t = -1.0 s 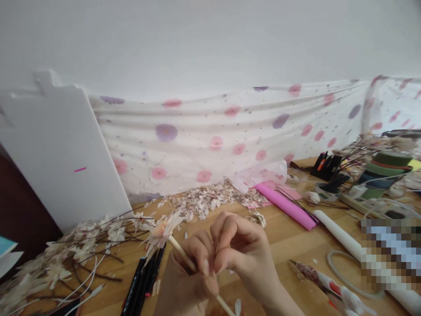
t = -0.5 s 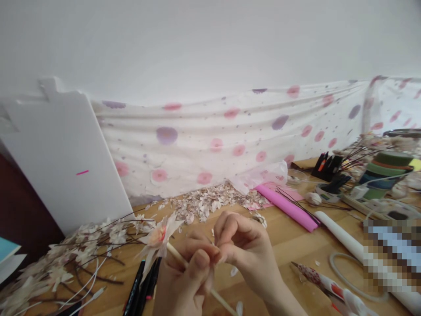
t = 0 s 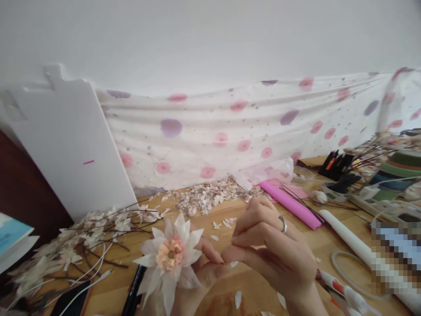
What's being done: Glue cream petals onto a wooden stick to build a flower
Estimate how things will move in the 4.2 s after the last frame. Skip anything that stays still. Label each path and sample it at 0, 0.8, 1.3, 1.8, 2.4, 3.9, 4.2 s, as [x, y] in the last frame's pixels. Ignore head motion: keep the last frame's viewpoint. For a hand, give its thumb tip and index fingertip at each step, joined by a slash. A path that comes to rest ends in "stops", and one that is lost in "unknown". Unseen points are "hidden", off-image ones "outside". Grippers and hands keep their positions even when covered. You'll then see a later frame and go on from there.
cream petal flower on wooden stick: [170, 259] [164, 244] [174, 231] [195, 224] [212, 218] [211, 218] [201, 208]
left hand: [233, 264]/[217, 266] [230, 293]/[223, 283] [222, 269]/[218, 273] unknown
right hand: [222, 245]/[237, 250] [229, 277]/[239, 263] [237, 254]/[238, 256] [229, 234]/[233, 218] [230, 223]/[233, 221] [233, 217]/[235, 206] [291, 201]/[284, 202]

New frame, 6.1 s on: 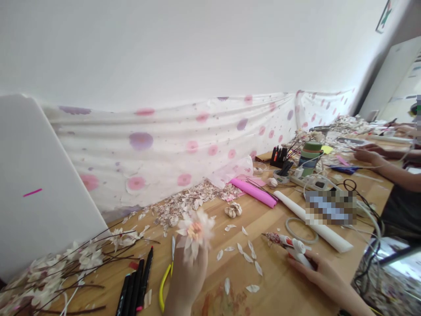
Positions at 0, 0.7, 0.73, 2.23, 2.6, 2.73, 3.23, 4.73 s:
cream petal flower on wooden stick: [207, 236] [224, 220] [225, 221] [230, 225] stops
white and red hot glue gun: [282, 230] [340, 247] hidden [330, 262] [320, 260] [319, 262] [316, 266] [315, 277]

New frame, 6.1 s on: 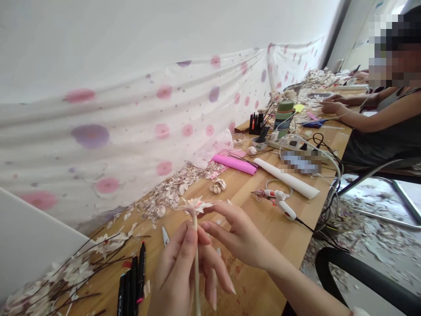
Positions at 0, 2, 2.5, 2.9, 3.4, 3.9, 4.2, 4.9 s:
cream petal flower on wooden stick: [195, 215] [140, 215] [143, 214] [145, 213] [144, 212] [122, 217] [127, 218] [124, 223]
left hand: [193, 224]/[210, 244] [148, 228]/[156, 236] [147, 224]/[156, 233] [147, 222]/[158, 229] [142, 219]/[154, 220] [131, 228]/[140, 235] [132, 230]/[142, 234] [133, 235]/[142, 243]
right hand: [205, 222]/[199, 214] [265, 205]/[260, 192] [272, 203]/[292, 229] [265, 211]/[268, 223] [256, 225]/[296, 243] [257, 203]/[252, 191] [249, 210]/[245, 210] [232, 212]/[232, 206]

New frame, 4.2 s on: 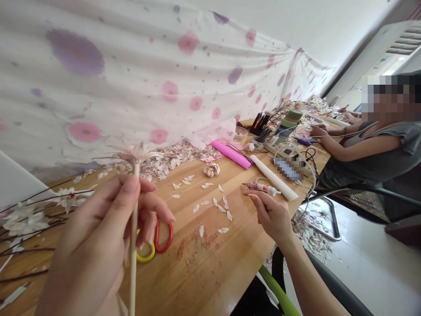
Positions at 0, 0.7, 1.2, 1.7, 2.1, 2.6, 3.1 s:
cream petal flower on wooden stick: [136, 165] [133, 169] [146, 169] [161, 168] [169, 162] [185, 163] [192, 165]
small cream petal: [225, 202] [224, 201] [228, 194] [228, 169] [235, 155] [214, 154] [202, 156]
left hand: [139, 181]/[152, 189] [142, 186]/[152, 199] [154, 183]/[163, 194] [169, 184]/[173, 193] [177, 176]/[181, 185] [189, 174]/[199, 183] [197, 172]/[205, 185]
right hand: [251, 195]/[243, 196] [221, 196]/[222, 191] [225, 188]/[225, 187] [225, 164]/[228, 164] [239, 148]/[240, 148] [219, 151]/[223, 154] [209, 153]/[209, 157]

